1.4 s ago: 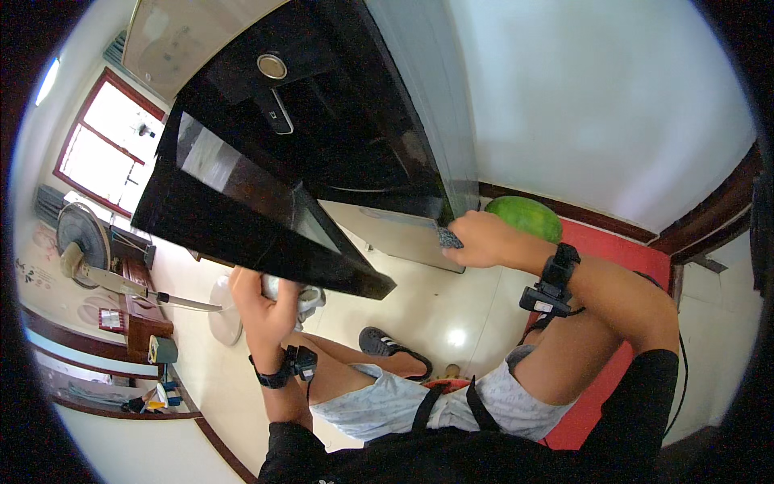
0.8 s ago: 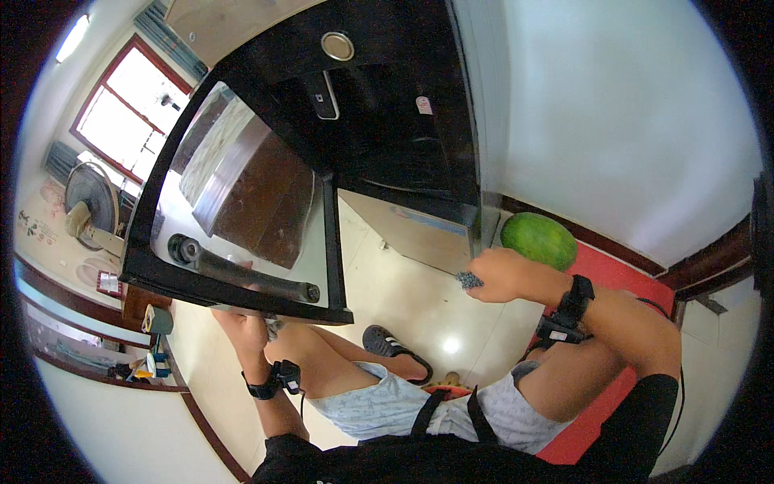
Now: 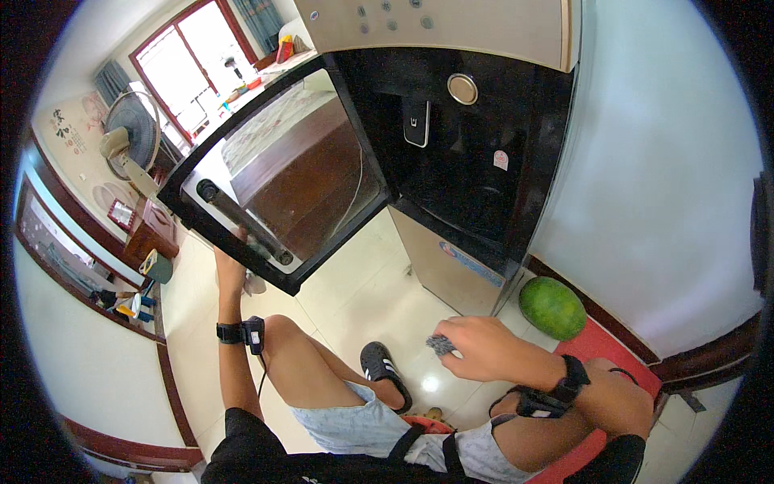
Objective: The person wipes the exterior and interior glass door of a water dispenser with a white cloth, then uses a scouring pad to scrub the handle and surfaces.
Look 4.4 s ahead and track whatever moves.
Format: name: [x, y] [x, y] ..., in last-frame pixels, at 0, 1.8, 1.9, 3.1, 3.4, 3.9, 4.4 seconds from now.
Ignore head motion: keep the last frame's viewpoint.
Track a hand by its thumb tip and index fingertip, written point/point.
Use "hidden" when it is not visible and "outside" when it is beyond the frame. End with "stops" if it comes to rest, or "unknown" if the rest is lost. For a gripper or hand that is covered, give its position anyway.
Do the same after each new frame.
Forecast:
black-framed glass dispenser door: [288, 175] [269, 194] stops
white cloth: [253, 282] [424, 357] [425, 358] [398, 324] [395, 330] [395, 342] [388, 318]
steel wool scouring pad: [440, 346] [403, 325] [403, 328] [360, 338] [351, 333] [354, 341] hidden
left hand: [241, 231]/[242, 246] [404, 336]/[408, 307] [404, 339]/[407, 311] [367, 345]/[382, 331] [365, 340]/[371, 321] [376, 349]/[374, 341] [351, 357]/[363, 347]
right hand: [449, 354]/[442, 341] [423, 337]/[394, 324] [423, 338]/[393, 325] [431, 328]/[397, 302] [413, 326]/[400, 318] [413, 338]/[411, 325] [400, 313]/[398, 306]

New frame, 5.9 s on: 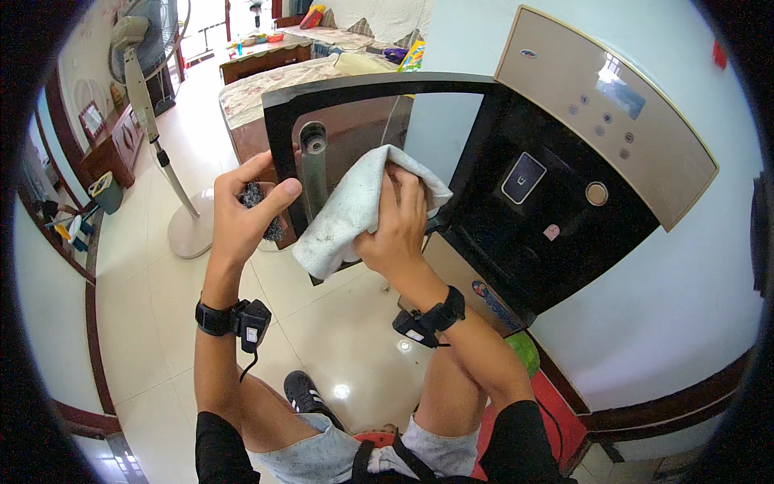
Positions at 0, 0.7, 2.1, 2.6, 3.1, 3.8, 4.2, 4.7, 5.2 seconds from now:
black-framed glass dispenser door: [369, 151] [364, 157] [362, 165] [371, 159] [358, 161] [358, 163] [359, 162] [355, 160] [353, 159]
white cloth: [360, 203] [356, 205] [413, 151] [347, 149] [417, 133] [419, 186] [412, 182] [345, 224] [407, 183]
steel wool scouring pad: [258, 208] [261, 208] [261, 220] [261, 218] [260, 216] [259, 223] [265, 229] [263, 221] [259, 220]
left hand: [296, 184]/[292, 157] [294, 182]/[290, 154] [293, 186]/[285, 157] [287, 184]/[281, 160] [284, 181]/[280, 158] [287, 188]/[281, 161] [289, 191]/[283, 163] [284, 179]/[279, 154] [277, 178]/[275, 157]
right hand: [350, 218]/[377, 168] [328, 232]/[331, 198] [388, 132]/[424, 97] [299, 204]/[292, 145] [354, 168]/[388, 106] [396, 164]/[450, 139] [383, 166]/[414, 138] [320, 238]/[316, 204] [363, 208]/[381, 160]

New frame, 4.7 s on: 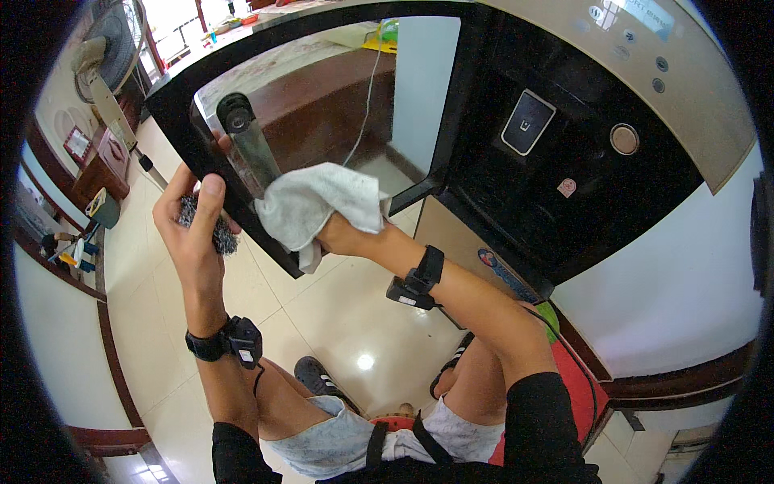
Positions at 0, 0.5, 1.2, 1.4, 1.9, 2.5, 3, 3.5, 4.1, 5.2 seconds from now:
black-framed glass dispenser door: [314, 127] [312, 127] [329, 133] [328, 131] [326, 120] [319, 133] [319, 133] [319, 133] [319, 133] [316, 124]
white cloth: [317, 203] [386, 144] [365, 215] [339, 224] [376, 197] [401, 233] [390, 277] [341, 252] [365, 203] [440, 84]
steel wool scouring pad: [206, 223] [202, 222] [211, 237] [210, 229] [202, 227] [243, 291] [300, 300] [239, 288] [259, 287] [197, 242]
left hand: [214, 170]/[217, 139] [208, 170]/[214, 144] [229, 189]/[215, 153] [224, 177]/[217, 145] [226, 182]/[193, 146] [307, 276]/[297, 220] [348, 314]/[344, 287] [257, 264]/[253, 241] [282, 265]/[292, 246] [223, 194]/[195, 166]
right hand: [290, 224]/[279, 186] [340, 180]/[349, 122] [343, 228]/[364, 173] [326, 257]/[312, 214] [353, 177]/[329, 159] [419, 246]/[392, 207] [413, 308]/[379, 287] [355, 267]/[332, 239] [382, 152]/[388, 171] [400, 91]/[434, 42]

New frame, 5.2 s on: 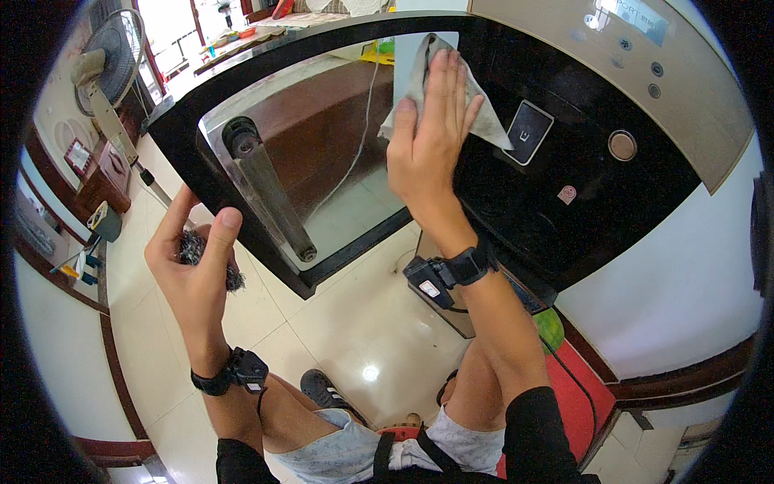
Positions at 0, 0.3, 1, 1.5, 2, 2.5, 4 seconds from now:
white cloth: [441, 97] [348, 138] [307, 126] [316, 145] [316, 151] [303, 142] [290, 133]
steel wool scouring pad: [206, 257] [211, 276] [212, 280] [213, 279] [210, 274] [211, 268] [218, 284]
left hand: [230, 209]/[201, 181] [233, 223]/[198, 194] [232, 225]/[201, 193] [232, 226]/[197, 197] [228, 223]/[204, 191] [227, 215]/[202, 190] [239, 232]/[199, 205]
right hand: [403, 105]/[434, 56] [305, 171]/[290, 122] [316, 143]/[314, 76] [244, 208]/[227, 144] [255, 210]/[235, 160] [263, 171]/[231, 124] [304, 166]/[275, 115]

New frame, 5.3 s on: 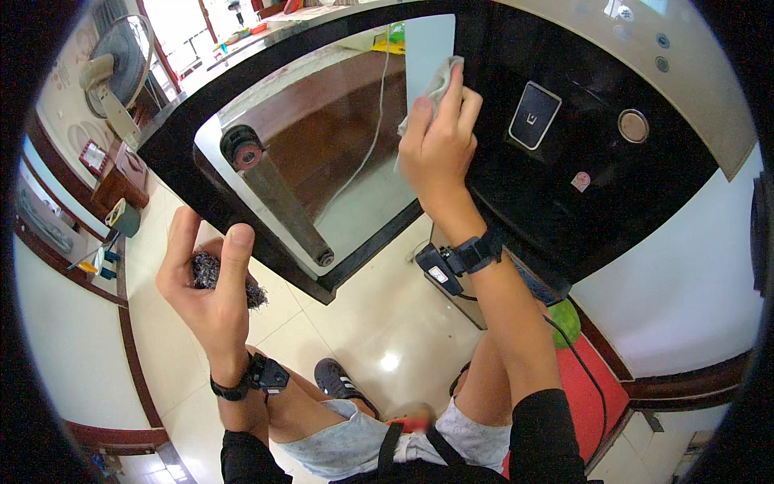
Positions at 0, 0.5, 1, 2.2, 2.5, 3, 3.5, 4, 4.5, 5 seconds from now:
black-framed glass dispenser door: [317, 139] [330, 135] [326, 122] [322, 133] [326, 139] [317, 129] [312, 134] stops
white cloth: [433, 94] [415, 137] [292, 206] [423, 160] [324, 186] [305, 191] [302, 232] [421, 163] [401, 206] [367, 257]
steel wool scouring pad: [223, 277] [228, 284] [219, 264] [224, 264] [231, 273] [218, 255] [212, 252] [213, 256] [219, 269] [209, 256]
left hand: [241, 222]/[207, 200] [246, 230]/[217, 208] [232, 211]/[216, 198] [240, 211]/[210, 185] [246, 219]/[214, 195] [233, 201]/[209, 179] [222, 196]/[198, 178] [227, 202]/[192, 183] [236, 211]/[202, 190] [222, 202]/[197, 181]
right hand: [418, 99]/[462, 65] [413, 137]/[441, 100] [295, 237]/[267, 209] [420, 169]/[432, 135] [350, 211]/[329, 185] [318, 208]/[295, 183] [324, 244]/[297, 230] [418, 167]/[426, 148] [407, 197]/[413, 183] [385, 214]/[393, 206]

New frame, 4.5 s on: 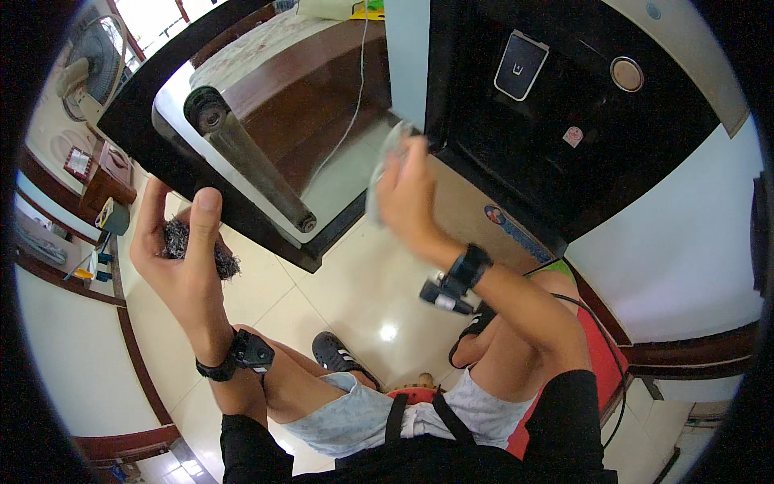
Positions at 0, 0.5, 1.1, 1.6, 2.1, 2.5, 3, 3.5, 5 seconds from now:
black-framed glass dispenser door: [287, 103] [284, 100] [283, 103] [292, 103] [294, 94] [304, 92] [299, 88] [293, 93] [282, 94]
white cloth: [385, 167] [352, 222] [398, 149] [401, 160] [396, 145] [403, 162] [363, 57] [408, 55] [388, 173]
steel wool scouring pad: [195, 248] [183, 236] [184, 246] [201, 257] [199, 258] [199, 256] [192, 244] [197, 259] [193, 231]
left hand: [205, 183]/[173, 169] [191, 176]/[168, 160] [195, 183]/[164, 163] [211, 195]/[176, 163] [212, 197]/[177, 164] [214, 198]/[179, 160] [207, 189]/[187, 169] [214, 204]/[179, 167] [208, 178]/[176, 153]
right hand: [390, 157]/[396, 142] [368, 176]/[376, 168] [410, 121]/[412, 101] [424, 117]/[422, 105] [422, 93]/[418, 95] [422, 120]/[424, 99] [384, 42]/[384, 12] [428, 35]/[430, 10] [404, 187]/[391, 174]

